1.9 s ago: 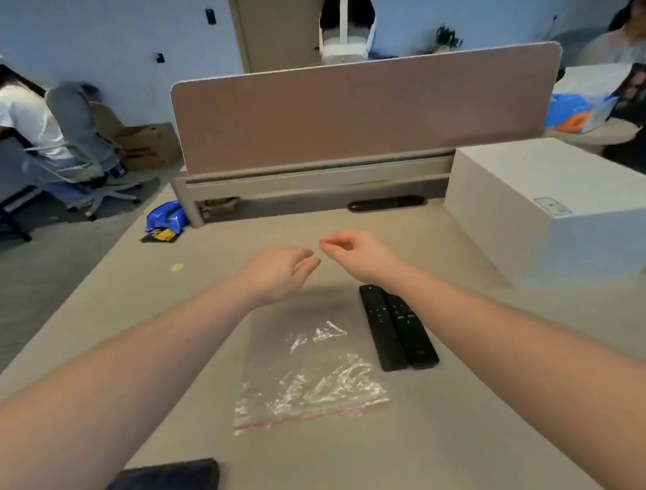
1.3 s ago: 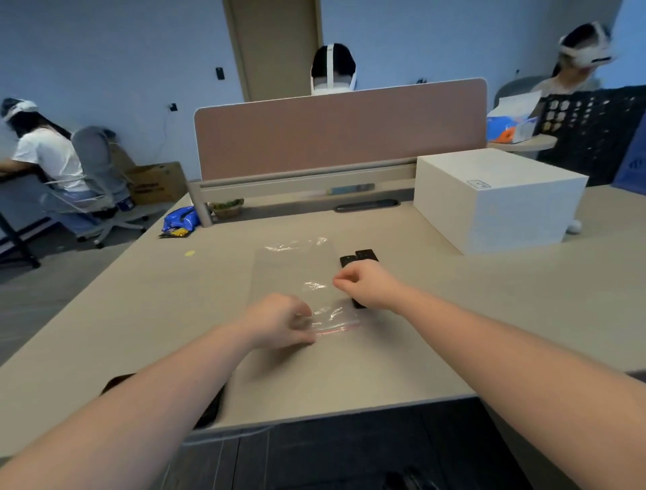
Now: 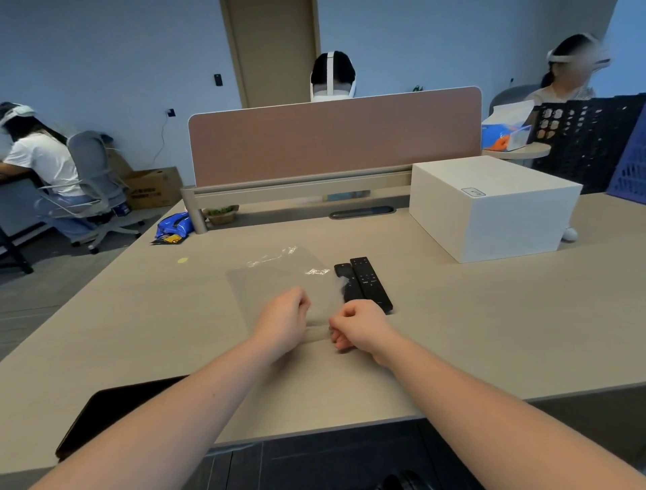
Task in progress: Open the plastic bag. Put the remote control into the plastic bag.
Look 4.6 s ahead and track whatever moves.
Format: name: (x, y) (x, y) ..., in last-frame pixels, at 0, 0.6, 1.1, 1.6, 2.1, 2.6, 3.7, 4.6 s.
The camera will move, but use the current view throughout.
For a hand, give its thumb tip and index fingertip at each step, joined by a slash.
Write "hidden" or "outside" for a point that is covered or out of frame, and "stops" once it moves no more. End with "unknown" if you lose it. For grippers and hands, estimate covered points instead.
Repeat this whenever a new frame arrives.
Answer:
clear plastic zip bag: (286, 295) (290, 292) (293, 283) (287, 296) (291, 296) (303, 292) (304, 292) (310, 297)
shorter black remote control: (348, 282) (348, 282) (348, 282) (349, 286) (358, 264) (337, 309) (293, 287) (291, 278)
left hand: (303, 303)/(307, 308) (269, 294)/(279, 265) (258, 277)/(258, 269) (266, 288)/(269, 291) (272, 288)/(275, 290) (271, 269)/(275, 272) (297, 289)/(299, 291) (298, 289)/(300, 293)
right hand: (335, 322)/(332, 330) (340, 319)/(337, 327) (345, 297)/(349, 321) (343, 305)/(363, 308) (364, 282)/(367, 291) (353, 323)/(369, 321) (302, 315)/(308, 317) (378, 274)/(381, 280)

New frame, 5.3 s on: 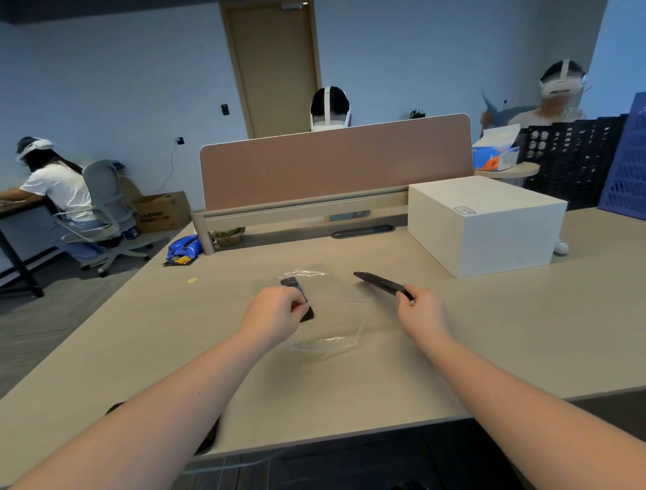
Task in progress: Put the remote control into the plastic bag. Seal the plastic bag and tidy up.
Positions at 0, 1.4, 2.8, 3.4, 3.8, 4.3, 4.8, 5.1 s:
shorter black remote control: (298, 297) (298, 297) (295, 299) (292, 301) (290, 303) (286, 302) stops
longer black remote control: (385, 286) (321, 306) (313, 292) (310, 293) (310, 295) (306, 295) stops
left hand: (302, 302)/(303, 310) (307, 302)/(311, 303) (294, 345)/(289, 345) (277, 352)/(269, 351) (277, 358)/(276, 357) (287, 340)/(279, 344) (285, 336)/(274, 351) (283, 343)/(275, 352)
right hand: (402, 293)/(398, 295) (331, 325)/(337, 321) (381, 324)/(362, 319) (373, 337)/(360, 324) (374, 327)/(355, 317) (309, 352)/(317, 352) (299, 356)/(312, 355) (299, 350)/(311, 356)

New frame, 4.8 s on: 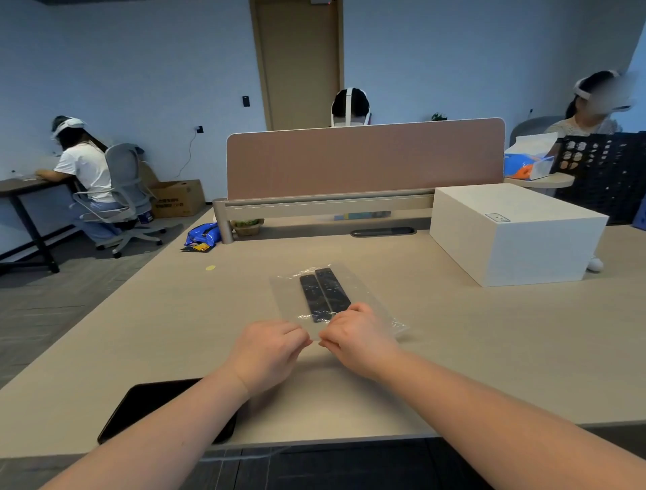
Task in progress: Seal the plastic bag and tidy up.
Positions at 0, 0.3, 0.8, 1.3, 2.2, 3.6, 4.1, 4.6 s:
clear plastic zip bag: (329, 306) (329, 306) (329, 306) (329, 306) (332, 305) (352, 300) (404, 270) (410, 261)
shorter black remote control: (315, 297) (315, 298) (316, 297) (315, 299) (318, 298) (339, 284) (395, 256) (403, 248)
longer black remote control: (334, 291) (334, 291) (334, 291) (335, 293) (338, 292) (355, 281) (409, 255) (417, 248)
left hand: (310, 331)/(296, 345) (306, 338)/(297, 346) (305, 343)/(295, 351) (306, 342)/(294, 351) (308, 351)/(292, 358) (344, 304)/(332, 284) (397, 272)/(387, 267) (404, 263)/(387, 265)
right hand: (321, 353)/(334, 353) (321, 347)/(333, 354) (343, 358)/(338, 356) (397, 346)/(399, 348) (410, 333)/(400, 331) (393, 291)/(383, 276) (449, 263)/(436, 252) (455, 261)/(448, 255)

